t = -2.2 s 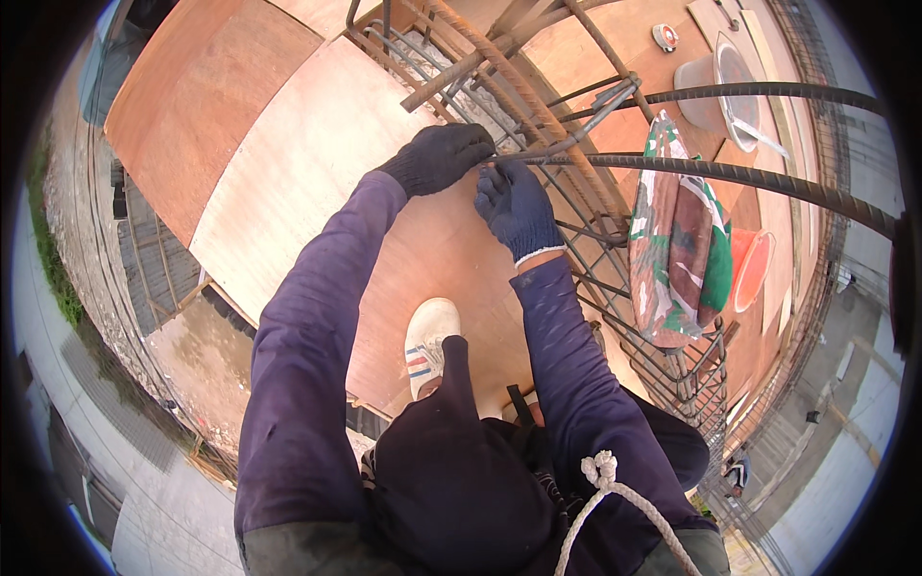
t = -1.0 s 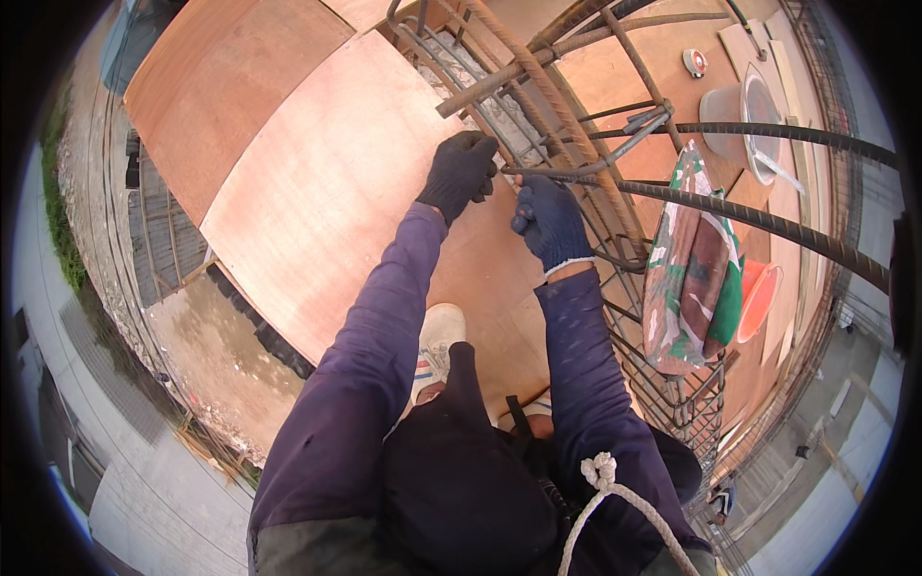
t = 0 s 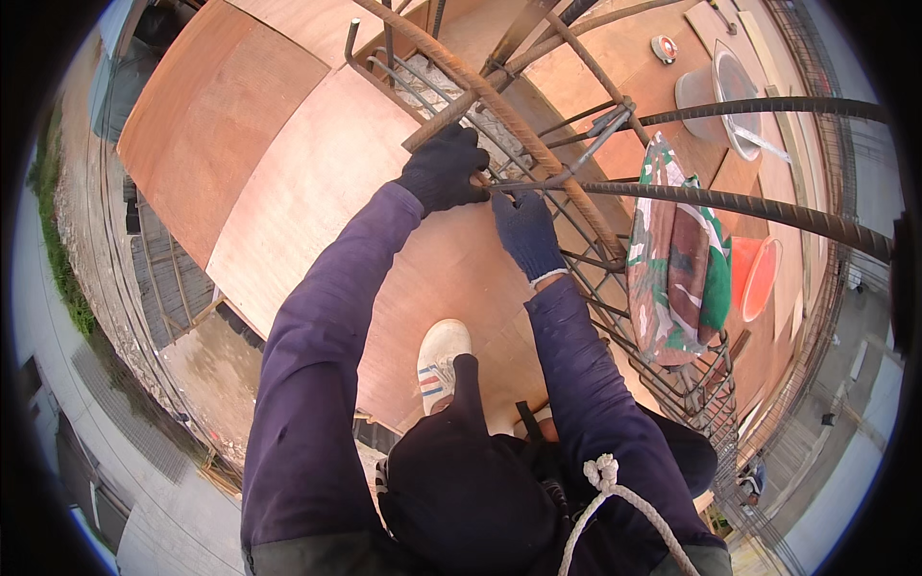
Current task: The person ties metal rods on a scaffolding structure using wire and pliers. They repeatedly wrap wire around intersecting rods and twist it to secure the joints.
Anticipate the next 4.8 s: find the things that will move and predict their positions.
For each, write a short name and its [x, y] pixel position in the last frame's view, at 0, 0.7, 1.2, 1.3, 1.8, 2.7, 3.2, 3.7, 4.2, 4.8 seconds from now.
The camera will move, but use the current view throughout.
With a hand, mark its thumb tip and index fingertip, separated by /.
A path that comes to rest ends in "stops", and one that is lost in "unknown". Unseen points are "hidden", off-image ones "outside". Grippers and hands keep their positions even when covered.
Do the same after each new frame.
left hand: [487, 196]/[478, 168] [486, 190]/[482, 174] [491, 189]/[484, 178] [491, 189]/[484, 179] [480, 190]/[483, 178] [481, 189]/[479, 179] [424, 152]/[428, 148] [440, 166]/[443, 162] [456, 164]/[461, 156] [472, 202]/[469, 204]
right hand: [499, 191]/[505, 197] [503, 191]/[499, 182] [509, 191]/[505, 190] [504, 197]/[501, 191] [489, 212]/[497, 193] [502, 182]/[497, 193] [500, 199]/[492, 209] [497, 215]/[491, 211] [479, 212]/[479, 204] [459, 205]/[450, 201]

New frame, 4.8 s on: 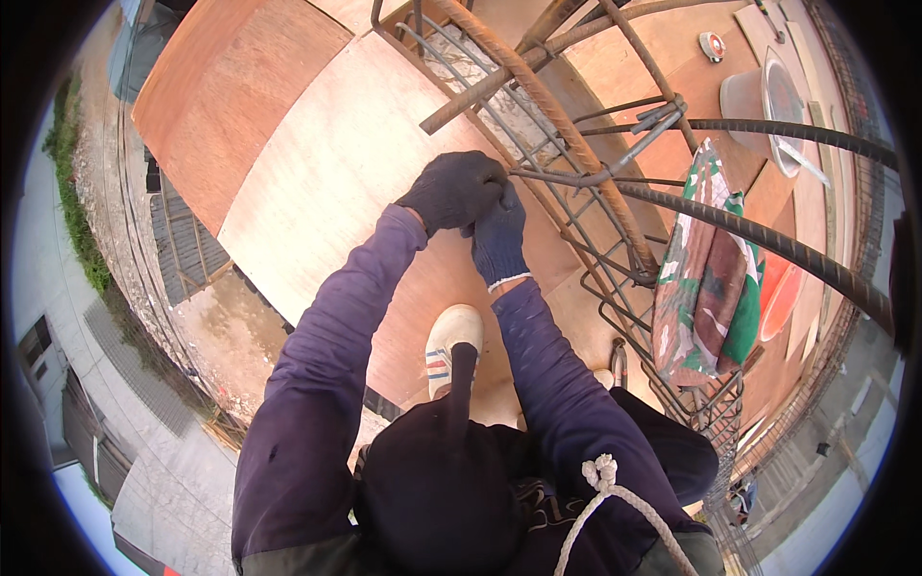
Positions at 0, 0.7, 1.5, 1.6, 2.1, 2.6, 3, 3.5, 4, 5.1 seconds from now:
steel pincer pliers with black and orange handles: [618, 366] [618, 366] [618, 366] [618, 366] [618, 366] [620, 378] [587, 372] [532, 284] [521, 271] [536, 249]
left hand: [498, 186]/[495, 187] [481, 176]/[477, 173] [506, 201]/[498, 191] [494, 181]/[489, 173] [509, 172]/[491, 181] [502, 170]/[489, 171] [501, 168]/[494, 159] [479, 165]/[477, 166] [489, 184]/[497, 172] [495, 196]/[492, 182]
right hand: [484, 186]/[476, 181] [491, 179]/[483, 194] [488, 224]/[480, 231] [498, 275]/[497, 279] [613, 396]/[632, 372] [620, 392]/[629, 375] [572, 397]/[573, 379] [510, 299]/[512, 285] [504, 281]/[505, 273] [529, 273]/[537, 239]

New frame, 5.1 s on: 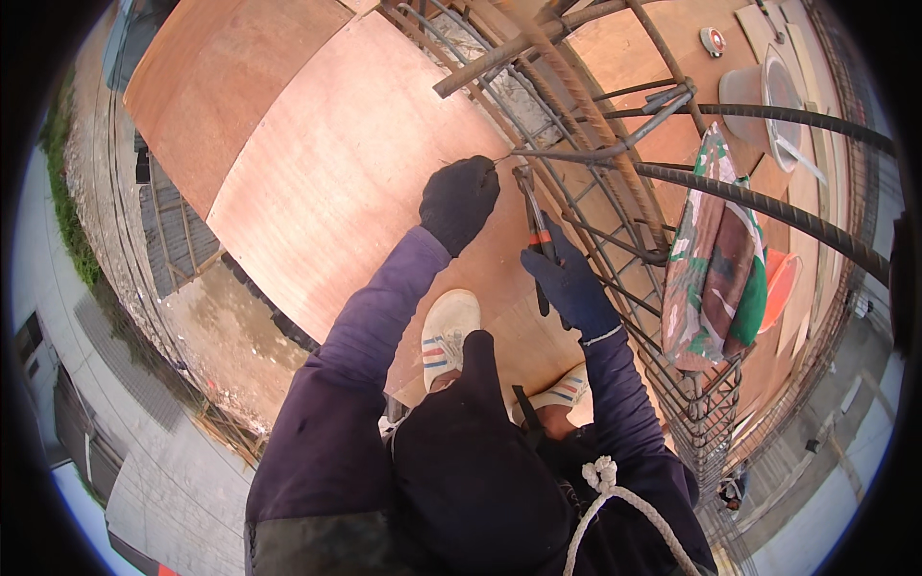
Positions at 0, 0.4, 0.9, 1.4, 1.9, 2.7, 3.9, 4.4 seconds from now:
steel pincer pliers with black and orange handles: [537, 230] [529, 237] [513, 225] [517, 254] [518, 233] [495, 220] [450, 217] [451, 219]
thin tie wire: [498, 160] [497, 160] [503, 157] [500, 159] [501, 160] [497, 158] [457, 161] [451, 164]
left hand: [494, 177]/[491, 164] [481, 160]/[483, 148] [494, 153]/[485, 154] [501, 155]/[490, 151] [499, 159]/[485, 161] [495, 160]/[481, 151] [504, 172]/[483, 148] [519, 176]/[479, 154]
right hand: [528, 256]/[535, 223] [516, 254]/[517, 247] [491, 238]/[493, 234] [494, 262]/[494, 251] [490, 240]/[490, 239] [463, 238]/[498, 203] [420, 242]/[461, 212] [429, 232]/[440, 222]

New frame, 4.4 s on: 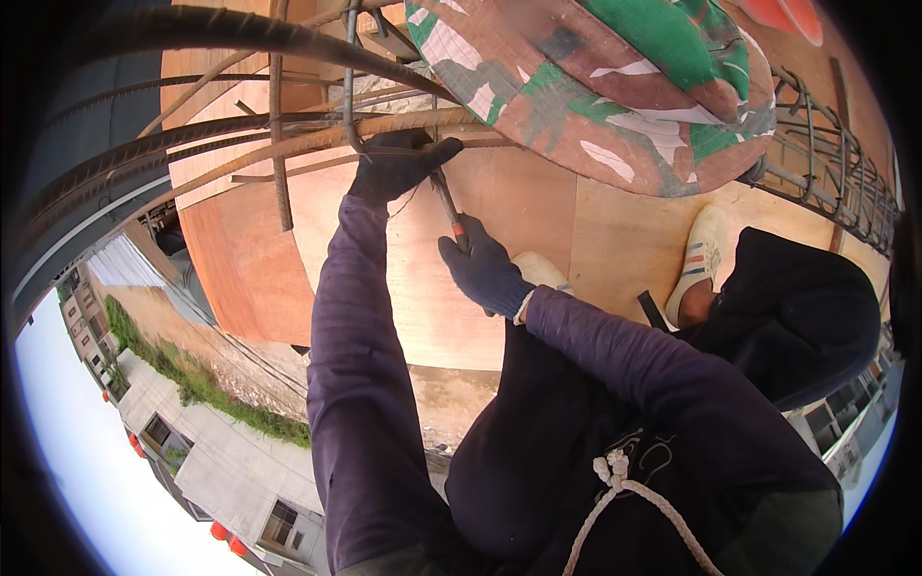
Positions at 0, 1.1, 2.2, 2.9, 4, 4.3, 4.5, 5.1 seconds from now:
steel pincer pliers with black and orange handles: [454, 222] [467, 229] [477, 217] [477, 210] [477, 219] [474, 215] [475, 214] [479, 210]
thin tie wire: [413, 190] [434, 163] [435, 149] stops
left hand: [460, 145]/[429, 159] [418, 193]/[451, 187] [472, 161]/[469, 171] [469, 161]/[467, 164] [470, 163]/[469, 169] [471, 168]/[455, 181] [463, 173]/[453, 187] [433, 181]/[450, 183]
right hand: [445, 246]/[458, 226] [468, 235]/[456, 255] [483, 240]/[461, 246] [498, 217]/[462, 230] [485, 247]/[474, 253] [471, 253]/[496, 228] [477, 247]/[473, 255] [510, 210]/[481, 247]

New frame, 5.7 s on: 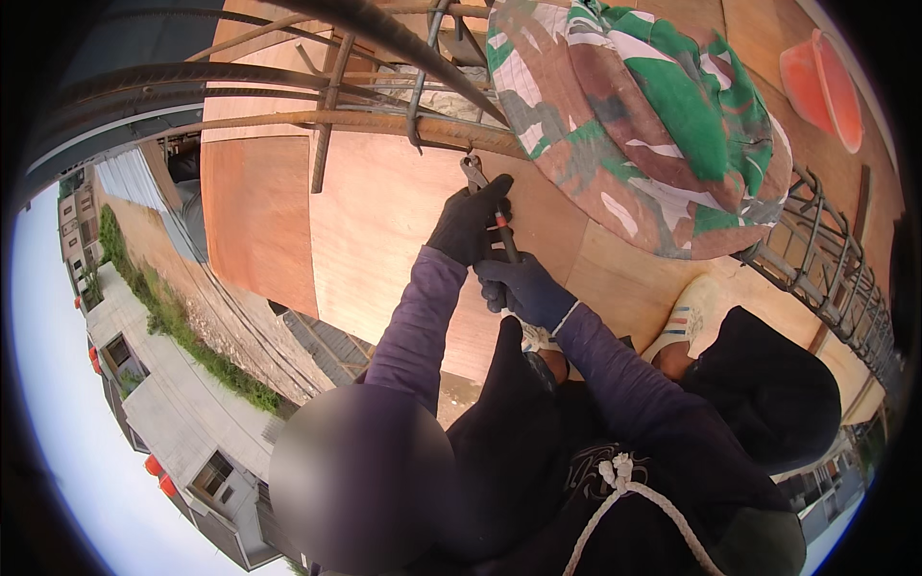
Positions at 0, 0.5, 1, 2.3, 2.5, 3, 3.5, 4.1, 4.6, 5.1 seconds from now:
steel pincer pliers with black and orange handles: [494, 219] [492, 215] [483, 225] [506, 211] [503, 209] [518, 203] [520, 207] [533, 208] [525, 214] [525, 216]
thin tie wire: [470, 154] [472, 152] [469, 151] [477, 151] [471, 151] [482, 149] [483, 151] [482, 159] [422, 209] hidden
left hand: [505, 178]/[503, 197] [520, 176]/[503, 192] [496, 172]/[497, 193] [516, 173]/[501, 194] [519, 178]/[497, 192] [526, 177]/[507, 186] [502, 185]/[511, 186] [484, 191]/[479, 179] [431, 235]/[433, 228] [433, 370]/[403, 382]
right hand: [482, 263]/[478, 262] [479, 263]/[501, 253] [473, 263]/[469, 266] [515, 266]/[507, 263] [515, 256]/[504, 262] [527, 254]/[525, 239] [534, 235]/[527, 240] [558, 234]/[562, 235] [547, 242]/[550, 243] [548, 244]/[547, 242]

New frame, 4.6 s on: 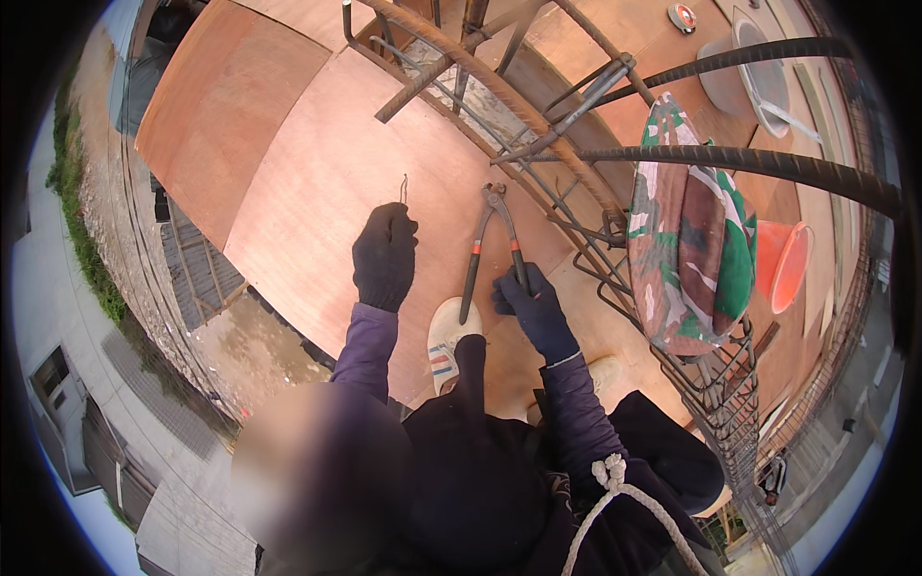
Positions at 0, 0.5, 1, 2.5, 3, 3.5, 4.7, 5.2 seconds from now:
steel pincer pliers with black and orange handles: [496, 245] [495, 246] [461, 255] [582, 101] [617, 164] [705, 170] [474, 184] [480, 171]
left hand: [402, 221]/[402, 214] [329, 356]/[291, 358] [484, 239]/[486, 233] [588, 95]/[519, 132] [604, 79]/[527, 117] [729, 158]/[644, 155] [485, 146]/[487, 157] [489, 145]/[489, 153]
right hand: [506, 279]/[505, 280] [506, 281]/[502, 278] [554, 383]/[559, 342] [566, 228]/[568, 214] [555, 209]/[550, 206] [603, 223]/[595, 217] [712, 398]/[738, 371] [707, 385]/[708, 378]

